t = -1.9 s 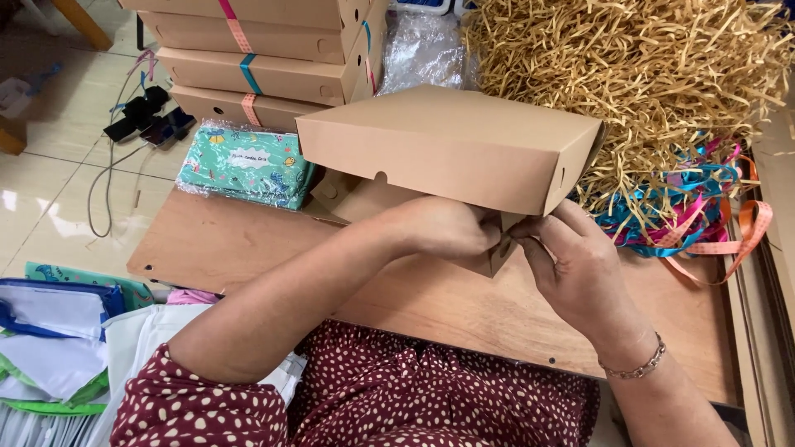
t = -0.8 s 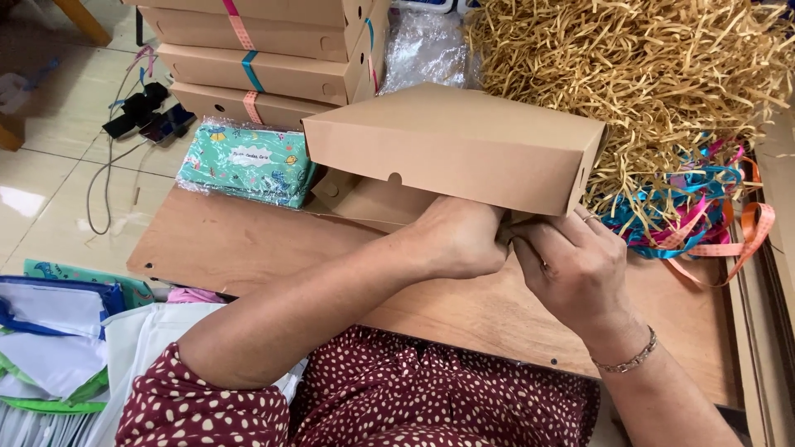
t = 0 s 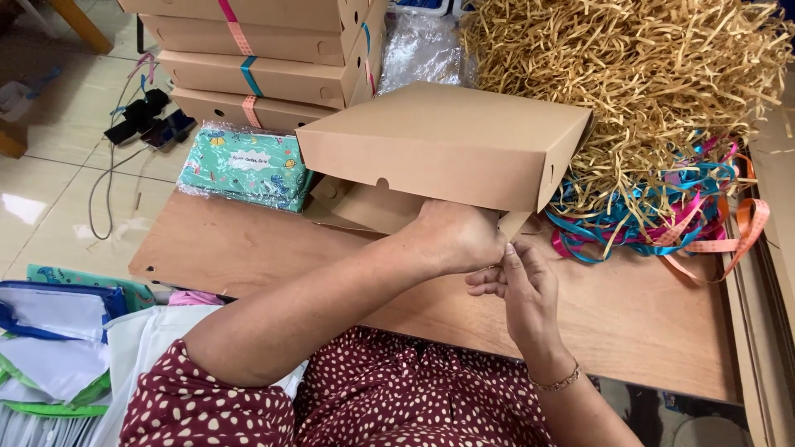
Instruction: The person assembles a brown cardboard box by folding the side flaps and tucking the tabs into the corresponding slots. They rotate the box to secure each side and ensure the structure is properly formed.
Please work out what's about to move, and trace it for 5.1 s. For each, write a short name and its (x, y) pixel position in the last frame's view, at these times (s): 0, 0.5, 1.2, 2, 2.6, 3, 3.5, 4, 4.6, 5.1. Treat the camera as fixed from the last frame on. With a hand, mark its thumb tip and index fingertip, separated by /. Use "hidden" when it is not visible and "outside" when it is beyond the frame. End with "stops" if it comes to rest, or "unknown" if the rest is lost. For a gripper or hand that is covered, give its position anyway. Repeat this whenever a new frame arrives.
brown cardboard box: (441, 156) (441, 155) (440, 154) (447, 151) (452, 151) (453, 150) (455, 148) (450, 174) (455, 196) (456, 191)
left hand: (509, 232)/(492, 238) (500, 236)/(489, 229) (494, 247)/(499, 225) (512, 234)/(497, 225) (505, 214)/(477, 245) (480, 237)/(464, 247) (489, 263)/(469, 270) (521, 314)/(492, 295) (436, 196)/(446, 194) (355, 171)/(333, 190)
right hand: (512, 248)/(500, 245) (501, 249)/(494, 252) (495, 249)/(490, 249) (493, 250)/(490, 246) (497, 257)/(493, 248) (495, 256)/(491, 246) (497, 259)/(489, 248) (558, 257)/(526, 247) (579, 259)/(547, 253) (514, 268)/(553, 215)

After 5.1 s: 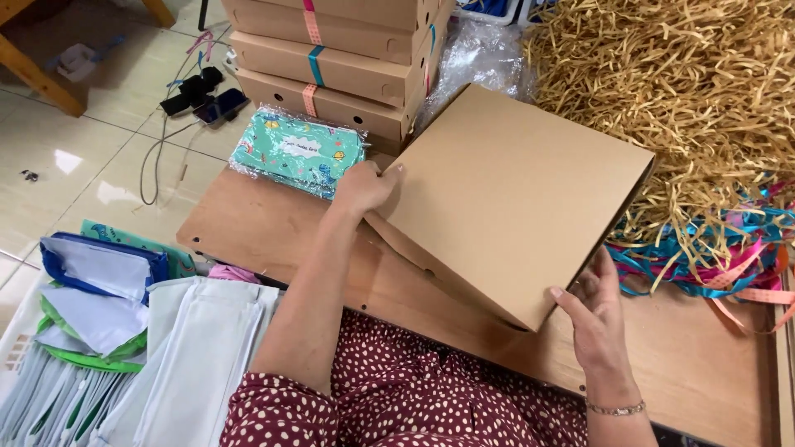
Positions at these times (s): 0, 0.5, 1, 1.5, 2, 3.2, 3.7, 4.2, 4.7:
brown cardboard box: (509, 205) (522, 181) (500, 202) (509, 178) (547, 146) (631, 70) (629, 82) (623, 74) (570, 49)
left hand: (404, 171)/(378, 187) (407, 193)/(391, 221) (401, 242)/(403, 241) (439, 229)/(431, 226) (501, 167)/(490, 165) (561, 137)/(595, 124) (604, 131)/(585, 141) (600, 182)/(608, 178) (600, 167)/(589, 174)
right hand: (555, 290)/(602, 242) (631, 248)/(657, 220) (491, 290)/(499, 237) (529, 223)/(577, 213) (573, 202)/(607, 241) (752, 79)/(762, 78) (738, 100)/(736, 105) (649, 164)/(670, 172) (634, 125)/(668, 95)

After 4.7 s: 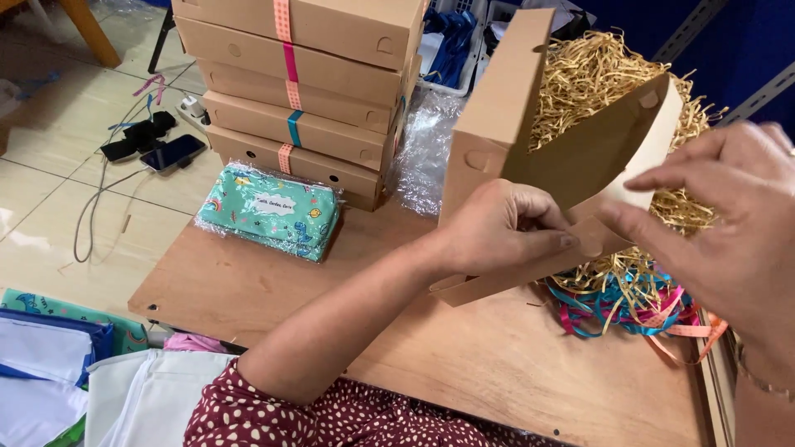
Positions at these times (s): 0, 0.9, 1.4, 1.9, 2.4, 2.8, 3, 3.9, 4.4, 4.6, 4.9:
brown cardboard box: (559, 161) (507, 189) (501, 191) (496, 199) (497, 200) (496, 198) (496, 198) (483, 197) (485, 193) (477, 192) (494, 196)
left hand: (574, 243)/(564, 247) (581, 264)/(554, 245) (563, 281)/(564, 277) (571, 310)/(570, 306) (565, 306)/(562, 301) (566, 304)/(567, 293) (568, 308)/(568, 299) (537, 282)/(520, 298) (543, 288)/(545, 281) (554, 288)/(527, 293) (578, 311)/(555, 310)
right hand: (600, 211)/(623, 190) (564, 293)/(603, 296) (586, 311)/(594, 322) (593, 309)/(615, 339) (579, 302)/(593, 323) (580, 316)/(596, 318) (575, 312)/(588, 320) (546, 300)/(563, 296) (550, 297)/(563, 304) (552, 299)/(559, 304) (631, 294)/(628, 256)

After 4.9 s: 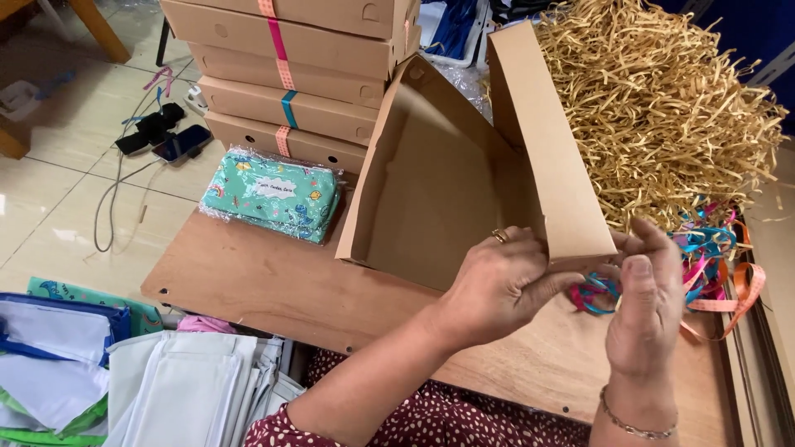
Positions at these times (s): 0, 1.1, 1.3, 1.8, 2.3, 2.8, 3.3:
brown cardboard box: (487, 164) (583, 169) (582, 184) (558, 222) (502, 229) (492, 245) (565, 224)
left hand: (576, 280)/(554, 281) (390, 187)/(378, 137) (447, 137)/(467, 98) (520, 224)/(527, 171) (401, 216)/(385, 219) (398, 213)/(388, 223) (418, 211)/(408, 209)
right hand: (636, 260)/(637, 222) (640, 360)/(681, 287) (523, 348)/(541, 310) (590, 319)/(582, 312) (650, 261)/(631, 263) (615, 308)/(607, 299) (695, 317)/(724, 280)

